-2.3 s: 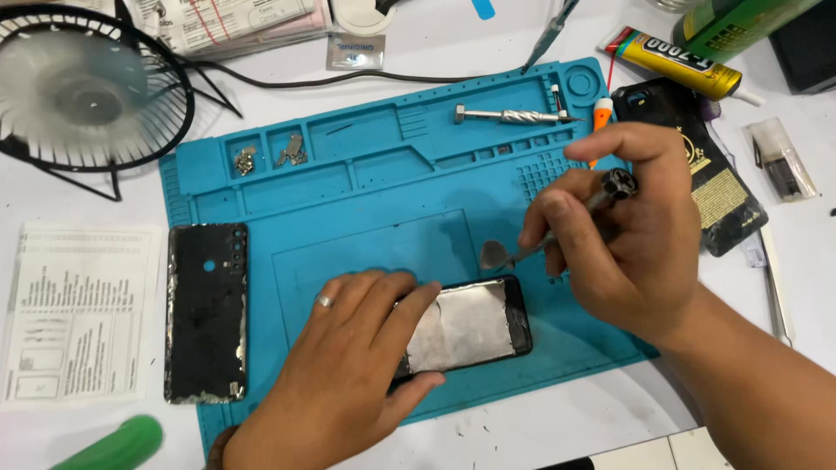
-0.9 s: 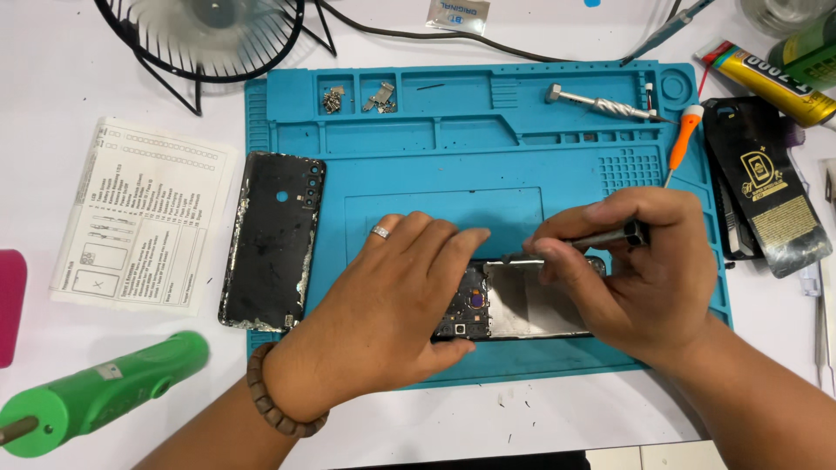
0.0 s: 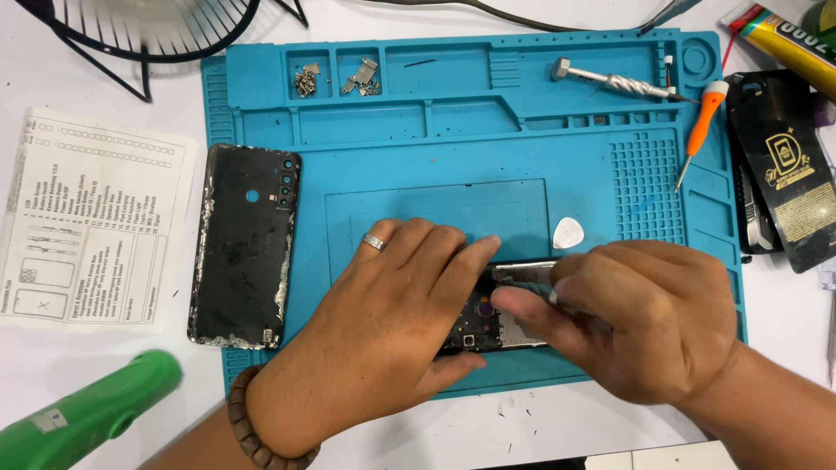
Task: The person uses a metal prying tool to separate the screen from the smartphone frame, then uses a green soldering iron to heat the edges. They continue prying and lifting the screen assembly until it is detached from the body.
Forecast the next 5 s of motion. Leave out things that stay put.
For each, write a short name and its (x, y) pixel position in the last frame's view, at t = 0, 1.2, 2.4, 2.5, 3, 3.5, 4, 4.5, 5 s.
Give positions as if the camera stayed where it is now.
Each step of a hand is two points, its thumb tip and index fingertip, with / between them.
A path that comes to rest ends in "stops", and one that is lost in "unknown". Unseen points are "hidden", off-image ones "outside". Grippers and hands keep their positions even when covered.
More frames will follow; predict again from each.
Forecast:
metal precision screwdriver: (542, 275) (538, 282) (561, 282) (563, 285) (561, 287) (558, 293) (537, 287) (536, 289) (560, 287)
left hand: (481, 367)/(491, 246) (455, 279)/(464, 246) (467, 282)/(470, 248) (469, 282)/(471, 251) (470, 281)/(475, 243) stops
right hand: (502, 306)/(575, 297) (547, 305)/(563, 280) (514, 306)/(581, 258) (526, 287)/(572, 262) (535, 291)/(568, 269) (533, 293)/(565, 283) (526, 298)/(558, 289) (526, 302)/(564, 291) (531, 293)/(572, 273)

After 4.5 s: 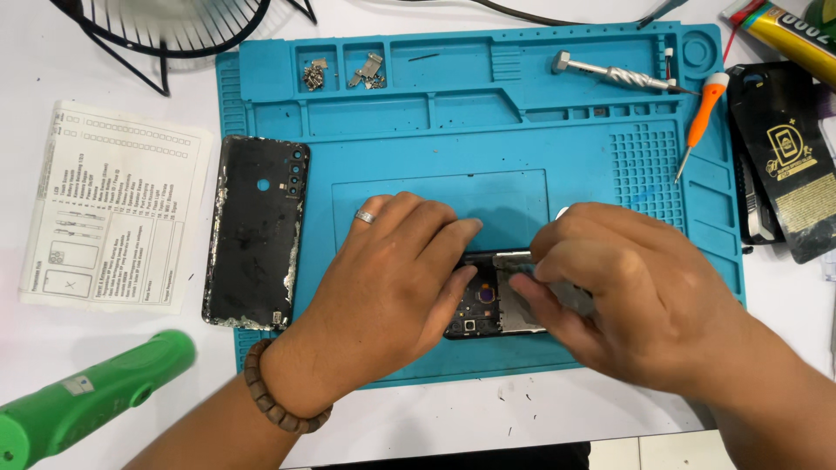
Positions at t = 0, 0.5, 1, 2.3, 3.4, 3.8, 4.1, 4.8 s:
metal precision screwdriver: (530, 269) (554, 268) (589, 208) (499, 259) (498, 264) (478, 265) (503, 273) (499, 264)
left hand: (469, 267)/(472, 231) (470, 269)/(474, 230) (464, 263)/(474, 230) (417, 214)/(419, 227) (420, 212)/(428, 211) (422, 210)/(430, 207) (426, 209)/(433, 200) (426, 205)/(437, 194)
right hand: (522, 283)/(556, 269) (527, 275)/(564, 253) (574, 228)/(617, 178) (442, 276)/(502, 247) (445, 305)/(498, 241) (494, 268)/(489, 262) (454, 273)/(501, 263) (484, 251)/(493, 243)

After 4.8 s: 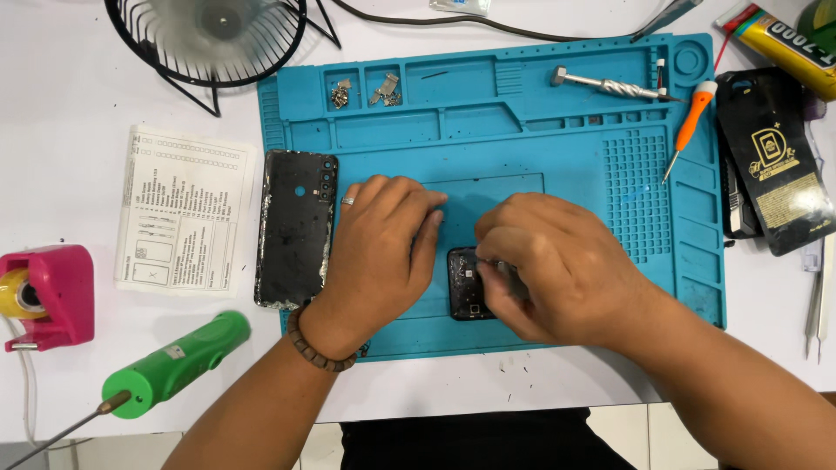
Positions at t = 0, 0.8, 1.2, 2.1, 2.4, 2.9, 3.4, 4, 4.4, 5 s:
metal precision screwdriver: (494, 265) (483, 255) (497, 264) (502, 255) (510, 249) (529, 245) (499, 267) (470, 276) stops
left hand: (438, 214)/(447, 202) (434, 218)/(444, 206) (436, 217)/(445, 204) (436, 219)/(445, 207) (437, 226)/(450, 213) (443, 225)/(443, 227) (436, 225)/(436, 222) (435, 219)/(432, 214) (437, 221)/(436, 215) (442, 220)/(440, 211)
right hand: (483, 254)/(488, 249) (457, 276)/(501, 253) (475, 280)/(494, 250) (480, 260)/(504, 247) (491, 256)/(514, 239) (513, 255)/(545, 232) (478, 271)/(501, 249) (485, 283)/(480, 278) (468, 283)/(492, 278) (474, 287)/(496, 286)

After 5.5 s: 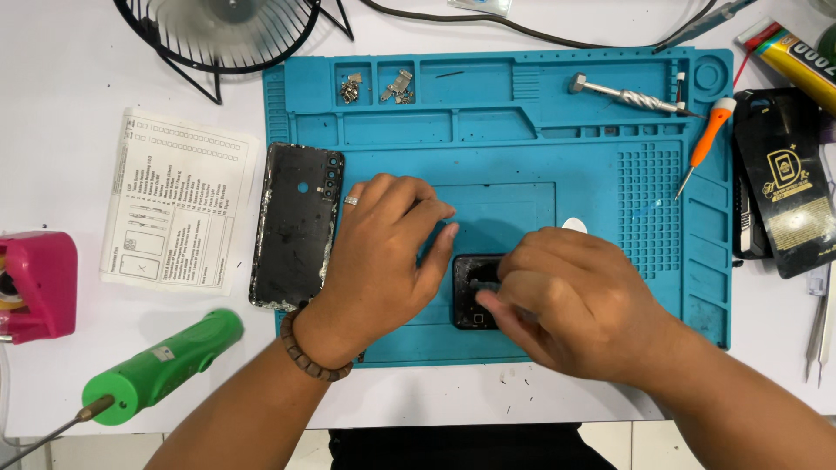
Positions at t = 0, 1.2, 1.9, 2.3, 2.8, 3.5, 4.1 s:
metal precision screwdriver: (491, 287) (508, 294) (512, 295) (505, 296) (504, 294) (534, 276) (520, 298)
opened smartphone body: (499, 292) (499, 292) (499, 292) (499, 292) (499, 292) (516, 294) (492, 295)
left hand: (453, 227)/(451, 219) (454, 227)/(450, 219) (453, 227)/(449, 222) (453, 227)/(449, 222) (452, 229)/(448, 220) (456, 275)/(474, 259) (447, 215)/(453, 216)
right hand: (484, 295)/(510, 291) (503, 296)/(513, 291) (472, 323)/(520, 283) (487, 314)/(510, 289) (480, 316)/(512, 283) (512, 282)/(549, 283) (503, 297)/(529, 287)

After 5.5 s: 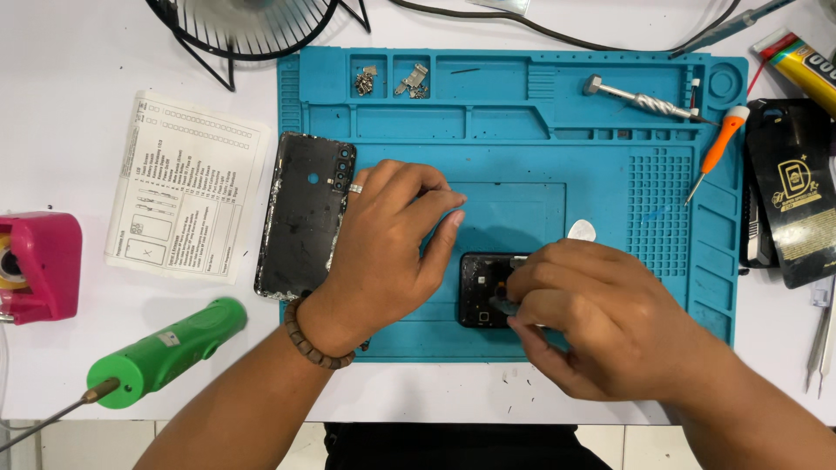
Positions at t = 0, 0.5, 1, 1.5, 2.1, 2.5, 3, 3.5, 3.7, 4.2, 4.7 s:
metal precision screwdriver: (509, 308) (506, 309) (508, 311) (507, 311) (508, 311) (509, 308) (512, 308) (512, 308) (508, 310) (519, 306) (599, 273)
left hand: (459, 212)/(465, 203) (458, 215)/(465, 206) (461, 217)/(464, 207) (462, 219)/(465, 209) (462, 219)/(465, 211) (462, 219)/(465, 211) (461, 220)/(464, 210) (462, 220)/(465, 210) (463, 220)/(466, 210) (468, 228)/(473, 217) (481, 245)/(480, 250)
right hand: (515, 319)/(531, 316) (512, 326)/(527, 324) (519, 324)/(528, 325) (505, 320)/(526, 321) (520, 320)/(524, 319) (498, 316)/(530, 316) (490, 325)/(541, 314) (492, 321)/(541, 316) (525, 324)/(526, 320) (512, 313)/(533, 307) (568, 275)/(630, 271)

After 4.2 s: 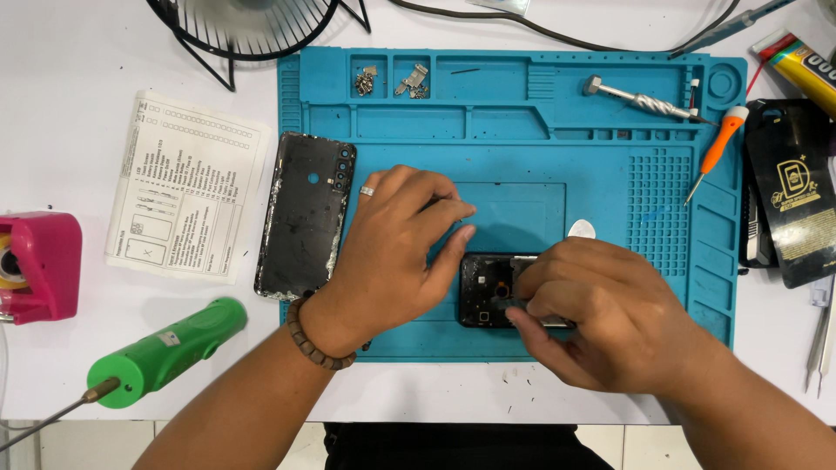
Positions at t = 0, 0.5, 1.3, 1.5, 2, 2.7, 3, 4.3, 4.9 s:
metal precision screwdriver: (520, 305) (599, 272) (498, 310) (489, 312) (502, 312) stops
left hand: (469, 228)/(474, 217) (482, 244)/(481, 250) (454, 216)/(462, 216) (452, 213)/(466, 206) (457, 216)/(466, 212) (461, 221)/(468, 213) stops
right hand: (512, 313)/(534, 307) (568, 275)/(631, 270) (476, 325)/(522, 320) (482, 320)/(508, 325) (477, 338)/(535, 318) (475, 338)/(527, 318) (509, 322)/(514, 323) (496, 340)/(512, 321) (482, 352)/(516, 314)

